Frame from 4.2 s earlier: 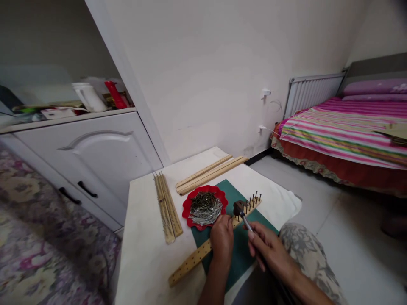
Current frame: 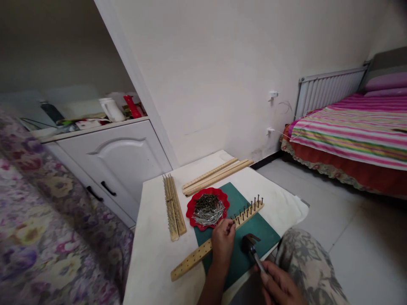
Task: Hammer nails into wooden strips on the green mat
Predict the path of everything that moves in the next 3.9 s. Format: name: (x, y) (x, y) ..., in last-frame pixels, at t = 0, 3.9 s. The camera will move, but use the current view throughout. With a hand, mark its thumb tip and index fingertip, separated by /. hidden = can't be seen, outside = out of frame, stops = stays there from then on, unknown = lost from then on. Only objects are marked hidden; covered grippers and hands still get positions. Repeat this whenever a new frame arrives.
claw hammer: (259, 264) (252, 254)
right hand: (259, 271)/(255, 277) (252, 263)/(249, 269)

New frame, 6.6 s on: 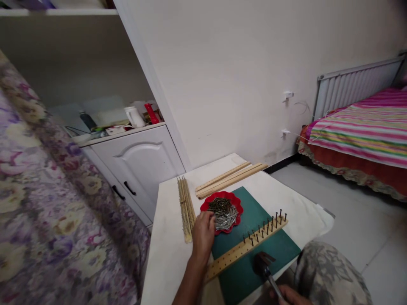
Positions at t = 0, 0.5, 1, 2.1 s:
dark metal nail: hidden hidden (229, 228) (246, 246)
left hand: (213, 217)/(216, 216) (216, 203)/(217, 206) (231, 226)/(230, 227) (245, 245)/(249, 251)

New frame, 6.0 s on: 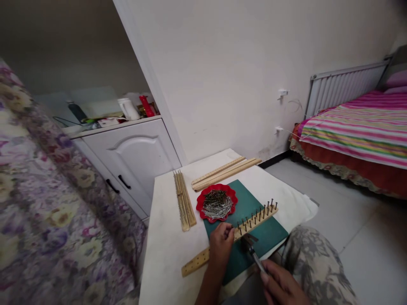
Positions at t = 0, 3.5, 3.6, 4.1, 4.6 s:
claw hammer: (258, 262) hidden (260, 266) (266, 270) (266, 270)
dark metal nail: hidden (211, 198) (215, 204) (232, 233) (234, 232)
left hand: (233, 230)/(234, 232) (211, 198)/(213, 198) (214, 203)/(215, 203) (233, 232)/(233, 232) (234, 235)/(236, 237)

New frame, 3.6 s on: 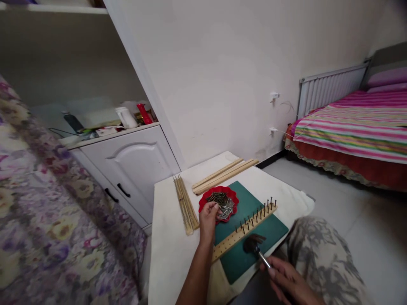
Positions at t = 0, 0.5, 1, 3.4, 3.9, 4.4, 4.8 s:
dark metal nail: (218, 206) (236, 232) (238, 232) (237, 234) (237, 234) (237, 234) hidden
left hand: (217, 204)/(218, 205) (237, 231)/(237, 232) (238, 234)/(240, 236) (205, 205)/(206, 208) (206, 203)/(207, 206) (219, 234)/(224, 234) (225, 240)/(231, 242)

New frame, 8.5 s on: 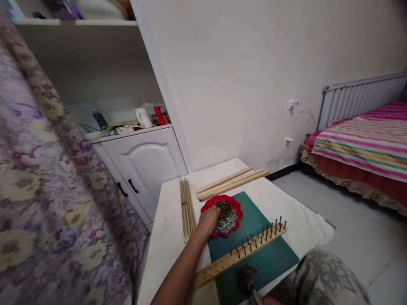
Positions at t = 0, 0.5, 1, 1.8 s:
dark metal nail: hidden (217, 221) (224, 272) hidden
left hand: (219, 214)/(221, 217) (217, 224)/(220, 222) (227, 271)/(223, 271) outside

